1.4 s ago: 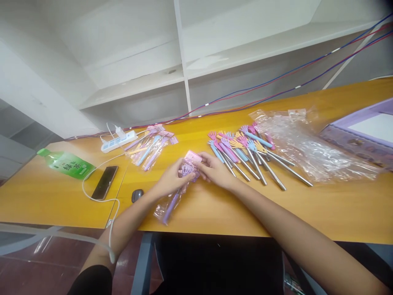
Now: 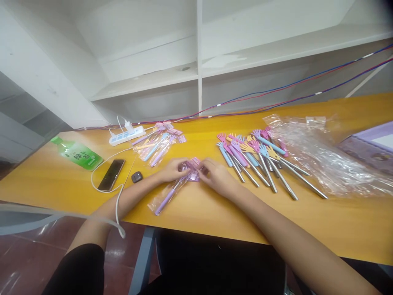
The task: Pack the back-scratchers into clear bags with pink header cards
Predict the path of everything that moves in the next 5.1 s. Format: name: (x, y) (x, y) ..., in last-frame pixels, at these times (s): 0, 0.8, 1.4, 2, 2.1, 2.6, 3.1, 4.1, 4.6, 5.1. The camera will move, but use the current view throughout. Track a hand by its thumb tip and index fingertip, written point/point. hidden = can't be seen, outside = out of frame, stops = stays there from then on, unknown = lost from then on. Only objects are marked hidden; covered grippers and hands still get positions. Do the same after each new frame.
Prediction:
purple back-scratcher: (174, 190) (192, 208) (180, 208) (177, 204) (177, 204) (180, 209) (183, 207) (183, 207) (181, 196) (202, 173)
clear plastic bag: (171, 191) (188, 211) (177, 210) (175, 206) (175, 206) (177, 210) (180, 209) (179, 209) (180, 194) (203, 165)
pink header card: (195, 164) (197, 167) (195, 166) (185, 169) (187, 168) (197, 174) (196, 172) (197, 173) (195, 176) hidden
purple handle sleeve: (164, 203) (187, 229) (172, 228) (175, 224) (175, 224) (172, 229) (176, 227) (174, 227) (185, 214) (200, 192)
left hand: (194, 171)/(194, 169) (202, 184)/(196, 182) (196, 170)/(192, 182) (182, 159)/(183, 174) (185, 159)/(184, 174) (198, 174)/(195, 182) (201, 181)/(198, 175) (199, 178)/(197, 178) (180, 157)/(178, 163) (198, 174)/(196, 169)
right hand: (198, 171)/(199, 171) (205, 174)/(203, 176) (202, 172)/(200, 162) (187, 186)/(180, 173) (188, 185)/(180, 173) (205, 167)/(199, 169) (198, 171)/(199, 173) (201, 168)/(202, 171) (204, 163)/(202, 162) (197, 169)/(199, 169)

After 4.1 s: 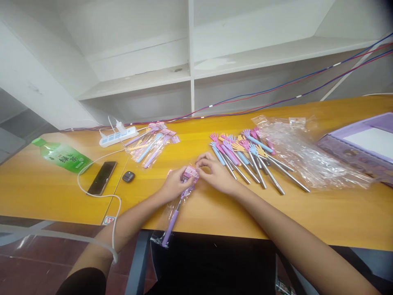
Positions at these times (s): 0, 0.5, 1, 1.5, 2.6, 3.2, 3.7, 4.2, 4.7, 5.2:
purple back-scratcher: (178, 207) (176, 196) (196, 173) (211, 158) (212, 154) (209, 153) (191, 142) (197, 155) (202, 169) (205, 161)
clear plastic bag: (174, 210) (175, 195) (197, 164) (213, 152) (209, 152) (209, 152) (270, 125) (296, 127) hidden hidden
purple handle sleeve: (170, 228) (180, 214) (195, 191) (202, 172) (197, 158) (193, 158) (174, 146) (182, 156) (185, 162) (193, 168)
left hand: (194, 178)/(192, 177) (174, 156)/(173, 163) (193, 173)/(190, 169) (196, 180)/(195, 176) (184, 165)/(186, 160) (184, 163)/(185, 162) (162, 150)/(165, 151) (172, 156)/(173, 157) (171, 155)/(174, 156) (192, 173)/(188, 178)
right hand: (196, 167)/(197, 171) (198, 163)/(196, 162) (191, 169)/(193, 169) (207, 151)/(213, 156) (218, 145)/(219, 150) (221, 142)/(214, 148) (301, 104)/(294, 114) (292, 112)/(304, 117) (197, 177)/(204, 170) (197, 154)/(207, 172)

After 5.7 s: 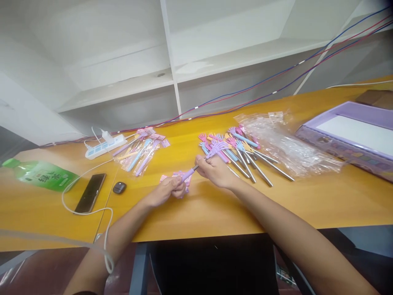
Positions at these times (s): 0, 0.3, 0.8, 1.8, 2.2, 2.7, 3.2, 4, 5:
purple back-scratcher: (199, 166) (203, 165) (269, 124) (193, 175) (227, 149) (225, 161) hidden hidden hidden
purple handle sleeve: (186, 176) (186, 180) (177, 177) (189, 178) (226, 151) (217, 156) hidden hidden hidden
purple back-scratcher: hidden hidden hidden hidden hidden (147, 159) (176, 182) (161, 199) (161, 194)
clear plastic bag: hidden hidden hidden hidden hidden (148, 157) (176, 185) (158, 205) (159, 198)
pink header card: hidden hidden hidden hidden hidden (167, 143) (194, 145) (182, 164) (185, 165)
purple handle sleeve: hidden hidden hidden hidden hidden hidden (168, 202) (149, 216) (149, 212)
left hand: (181, 177)/(172, 190) (181, 180)/(172, 194) (175, 173)/(174, 189) (188, 191)/(191, 191) (150, 162)/(150, 155) (146, 165)/(146, 158) (180, 183)/(178, 168) (179, 173)/(182, 165) (178, 176)/(183, 165)
right hand: (194, 156)/(205, 171) (199, 156)/(210, 170) (278, 111)/(280, 127) (184, 174)/(189, 170) (222, 153)/(221, 148) (215, 142)/(215, 142) (188, 160)/(189, 163) (184, 170)/(185, 166) (194, 160)/(190, 162)

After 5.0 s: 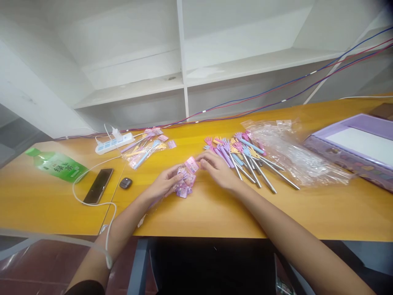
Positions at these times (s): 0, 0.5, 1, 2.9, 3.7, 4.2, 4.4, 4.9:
purple back-scratcher: (167, 190) (164, 186) (178, 184) (202, 158) (201, 155) (198, 164) (201, 163) (202, 164)
clear plastic bag: (165, 194) (164, 188) (179, 186) hidden hidden hidden hidden hidden
pink header card: (192, 165) (207, 150) (188, 176) hidden hidden hidden hidden hidden
purple handle sleeve: (155, 206) (156, 204) (182, 202) (188, 164) (188, 167) (184, 178) (188, 178) (190, 179)
left hand: (185, 175)/(189, 165) (175, 164)/(180, 169) (178, 167)/(175, 161) (177, 170)/(172, 174) (183, 175)/(177, 175) (187, 177)/(186, 182) (191, 177)/(186, 186) (193, 181)/(189, 189)
right hand: (200, 161)/(196, 162) (210, 148)/(211, 152) (177, 187)/(179, 190) unknown

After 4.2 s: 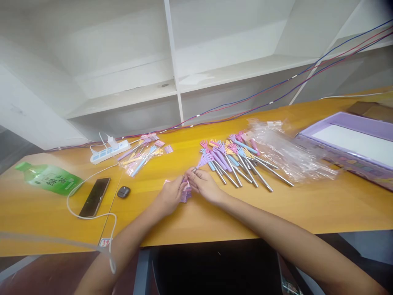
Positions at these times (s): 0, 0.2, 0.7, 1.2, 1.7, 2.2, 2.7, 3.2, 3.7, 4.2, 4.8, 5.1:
purple back-scratcher: (196, 169) (199, 168) (201, 168) (210, 168) (257, 146) (199, 178) (241, 154) (246, 159) hidden hidden hidden hidden
purple handle sleeve: (184, 184) (187, 184) (189, 185) (193, 186) (195, 211) (188, 185) (234, 148) hidden hidden hidden hidden hidden
blue back-scratcher: hidden hidden hidden hidden hidden hidden (142, 157) (143, 164) (153, 166) (172, 192) (164, 209) (165, 209)
clear plastic bag: hidden hidden hidden hidden hidden hidden (142, 157) (145, 162) (156, 163) (176, 188) (162, 210) (164, 212)
pink header card: hidden hidden hidden hidden hidden hidden (154, 145) (157, 148) (169, 143) (194, 165) (184, 176) (185, 178)
left hand: (186, 183)/(185, 187) (190, 182)/(186, 192) (192, 186)/(189, 195) (195, 186)/(191, 196) (194, 204)/(184, 217) (181, 176)/(183, 181) (149, 166)/(149, 160) (144, 169)/(139, 163) (153, 170)/(151, 170) unknown
right hand: (187, 171)/(187, 180) (193, 169)/(194, 180) (196, 170)/(195, 177) (191, 171)/(202, 185) (250, 137)/(258, 156) (190, 177)/(192, 178) (229, 151)/(233, 153) (233, 150)/(242, 149) (204, 162)/(204, 155) (192, 172)/(190, 170) (187, 182)/(187, 177) (190, 180)/(187, 179)

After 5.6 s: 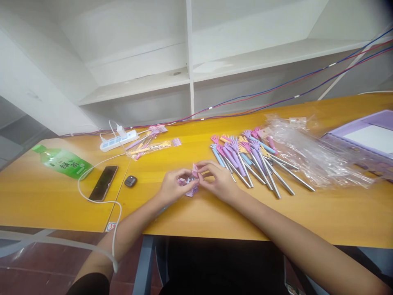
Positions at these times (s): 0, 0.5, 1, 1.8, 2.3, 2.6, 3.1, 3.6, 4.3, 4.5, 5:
blue back-scratcher: (172, 197) (173, 193) (172, 197) (191, 189) (214, 157) (212, 157) (213, 154) (212, 158) (211, 158) (208, 156) (208, 161)
clear plastic bag: (172, 198) (173, 195) (172, 198) (189, 185) (217, 151) (215, 150) (213, 151) (212, 154) (211, 155) (210, 155) (215, 160)
left hand: (197, 182)/(196, 177) (193, 182)/(193, 166) (190, 179)/(197, 163) (187, 170)/(177, 150) (193, 177)/(194, 172) (189, 174)/(186, 179) (188, 171)/(185, 166) (184, 170)/(183, 160) (183, 171)/(184, 162) (183, 170)/(182, 159) (182, 172)/(180, 167)
right hand: (199, 176)/(197, 175) (207, 170)/(206, 168) (201, 171)/(200, 172) (187, 190)/(186, 192) (215, 153)/(215, 158) (214, 154)/(216, 160) (219, 152)/(218, 158) (219, 149)/(214, 161) (220, 152)/(212, 163) (237, 146)/(228, 152) unknown

